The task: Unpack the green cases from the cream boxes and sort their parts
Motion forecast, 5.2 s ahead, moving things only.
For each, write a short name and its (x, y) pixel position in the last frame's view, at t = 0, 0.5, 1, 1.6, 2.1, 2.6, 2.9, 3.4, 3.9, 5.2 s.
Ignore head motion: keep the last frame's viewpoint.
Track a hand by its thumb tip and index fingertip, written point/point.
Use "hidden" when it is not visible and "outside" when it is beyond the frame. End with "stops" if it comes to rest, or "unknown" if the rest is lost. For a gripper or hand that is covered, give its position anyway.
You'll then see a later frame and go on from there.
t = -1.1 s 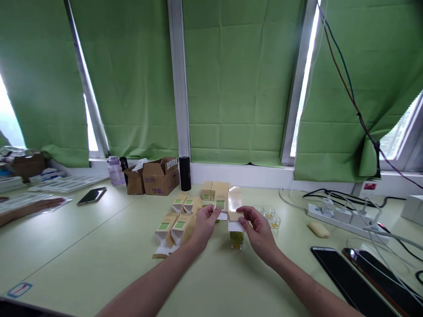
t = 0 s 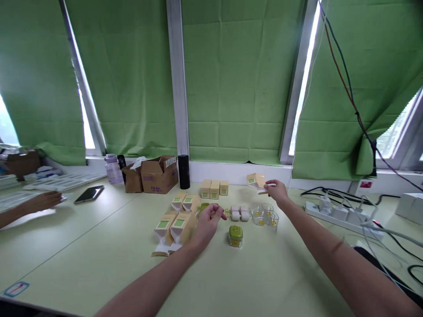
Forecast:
cream cardboard box: (258, 181) (256, 193) (257, 194) stops
green case lid: (236, 232) (236, 232) (236, 232) (236, 232) (236, 230) (239, 217) (240, 214) (238, 217) (238, 219) hidden
clear plastic case base: (236, 241) (236, 241) (236, 241) (236, 241) (237, 240) (237, 224) (243, 221) (244, 223) (244, 220) (241, 218)
left hand: (223, 207)/(223, 213) (224, 208)/(223, 215) (225, 209)/(223, 215) (228, 236)/(235, 222) (235, 242)/(237, 226) (231, 214)/(233, 216) (231, 215)/(235, 212) (232, 215)/(234, 215) (231, 214)/(234, 211) unknown
right hand: (262, 182)/(264, 183) (265, 192)/(267, 192) (265, 192)/(267, 191) (267, 185)/(264, 183) (239, 236)/(239, 220) (242, 224)/(238, 218) (250, 217)/(241, 218) (246, 219)/(242, 210) (240, 228)/(246, 206) (246, 228)/(241, 219)

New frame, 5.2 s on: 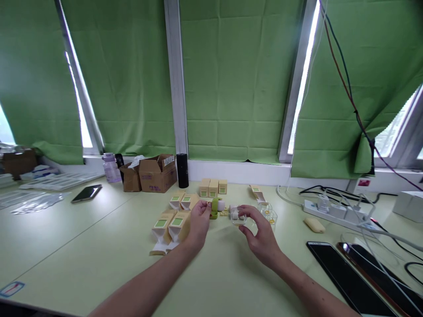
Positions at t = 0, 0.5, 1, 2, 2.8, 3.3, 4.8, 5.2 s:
green case lid: hidden hidden (216, 207) (220, 211) (235, 213) (238, 213) (232, 216) (232, 217)
clear plastic case base: (238, 216) (268, 215) (274, 228) (278, 228) stops
white cylindrical insert: hidden hidden (222, 208) (227, 213) (242, 212) hidden (237, 219) (236, 220)
right hand: (243, 226)/(239, 218) (271, 212)/(267, 214) (287, 225)/(281, 225) (242, 222)/(234, 212) (240, 216)/(237, 209) (244, 212)/(237, 214) (240, 224)/(237, 210) (240, 224)/(233, 213)

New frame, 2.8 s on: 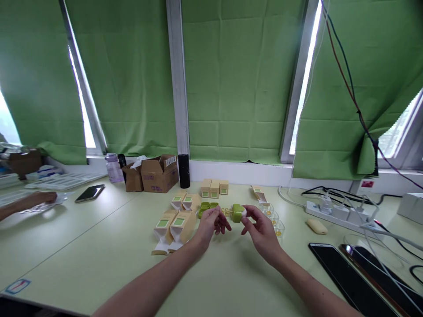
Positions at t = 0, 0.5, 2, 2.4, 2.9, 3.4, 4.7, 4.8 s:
green case lid: (237, 213) (240, 214) (234, 217) (234, 218) (232, 218) (231, 219) stops
white cylindrical insert: (244, 213) hidden (239, 220) stops
left hand: (222, 206)/(224, 221) (222, 205)/(223, 216) (238, 221)/(237, 211) (236, 222)/(239, 212) (231, 225)/(239, 213) (233, 220)/(241, 215) (234, 225)/(233, 214) (234, 225)/(234, 217)
right hand: (242, 216)/(239, 209) (246, 213)/(239, 214) (242, 224)/(239, 211) (241, 225)/(235, 214) (242, 225)/(233, 213) (242, 224)/(233, 211) (239, 224)/(239, 214) (235, 224)/(237, 216)

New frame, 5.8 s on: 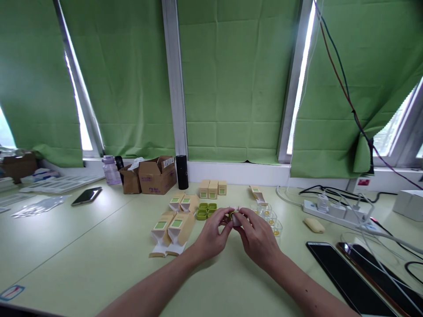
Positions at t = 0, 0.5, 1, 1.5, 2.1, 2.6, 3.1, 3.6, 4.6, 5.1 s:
green case lid: (231, 216) (230, 218) (228, 219) (231, 219) (231, 218) (224, 208) (225, 208) (224, 208) (225, 209) (229, 213)
white cylindrical insert: (236, 220) (236, 221) (233, 219) (237, 219) (248, 207) (248, 208) (247, 213) (246, 217) (244, 221) hidden
left hand: (232, 222)/(236, 210) (233, 222)/(236, 212) (228, 220)/(235, 212) (233, 230)/(235, 212) (231, 224)/(230, 212) (225, 212)/(222, 203) (225, 213)/(221, 203) (224, 212)/(221, 202) (225, 214)/(221, 203) (230, 218)/(225, 205)
right hand: (239, 223)/(233, 213) (238, 224)/(233, 214) (238, 224)/(229, 211) (241, 225)/(234, 212) (249, 208)/(246, 203) (254, 206)/(243, 202) (244, 216)/(247, 200) (251, 220)/(243, 213) (251, 225)/(244, 217) (243, 224)/(237, 215)

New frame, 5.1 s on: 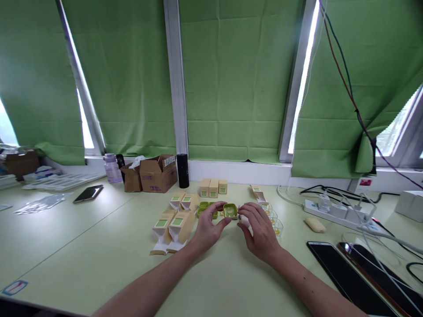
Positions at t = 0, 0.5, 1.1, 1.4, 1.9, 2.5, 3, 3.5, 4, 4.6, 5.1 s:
green case lid: (230, 211) (235, 219) (241, 220) (241, 220) (240, 220) (238, 220) (237, 223) (237, 222) (238, 216) (235, 219) (233, 220)
small yellow ring pin: hidden hidden (239, 220) (235, 217) (232, 217) (230, 219) (229, 221) (230, 221) (230, 216) hidden hidden
left hand: (231, 217)/(226, 204) (235, 226)/(238, 221) (236, 221)/(235, 213) (233, 221)/(234, 212) (232, 222)/(235, 215) (230, 219)/(232, 219) (229, 222)/(230, 223) (230, 222)/(231, 222) (229, 217)/(229, 208) (235, 225)/(235, 210) (232, 227)/(235, 212)
right hand: (244, 223)/(237, 214) (237, 229)/(236, 212) (240, 227)/(240, 213) (239, 227)/(238, 212) (240, 227)/(239, 212) (237, 227)/(236, 212) (236, 230)/(235, 216) (236, 230)/(234, 215) (239, 221)/(235, 209) (242, 226)/(236, 211) (243, 225)/(234, 217)

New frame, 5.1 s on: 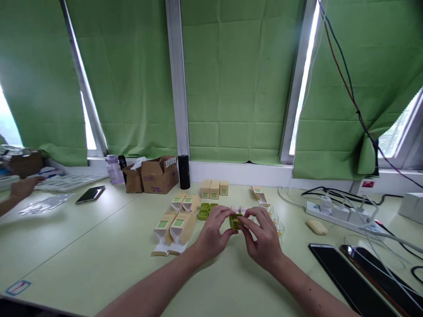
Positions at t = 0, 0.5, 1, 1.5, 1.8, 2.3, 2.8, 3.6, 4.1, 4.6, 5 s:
green case lid: (235, 222) (237, 227) (238, 227) (238, 225) (237, 224) (236, 224) (236, 223) (215, 202) stops
left hand: (233, 228)/(237, 214) (235, 232)/(241, 220) (236, 231)/(240, 220) (234, 229)/(240, 218) (234, 228)/(239, 217) (233, 227)/(239, 216) (231, 227)/(238, 215) (214, 207)/(211, 196) (215, 206)/(211, 197) (212, 199)/(211, 205) (212, 198)/(215, 207)
right hand: (244, 226)/(235, 219) (246, 224)/(238, 226) (246, 223)/(240, 228) (244, 223)/(240, 230) (244, 223)/(241, 231) (244, 223)/(239, 230) (242, 224)/(239, 230) (234, 221)/(229, 226) (229, 219)/(226, 223) (229, 220)/(225, 223) (219, 254)/(214, 256)

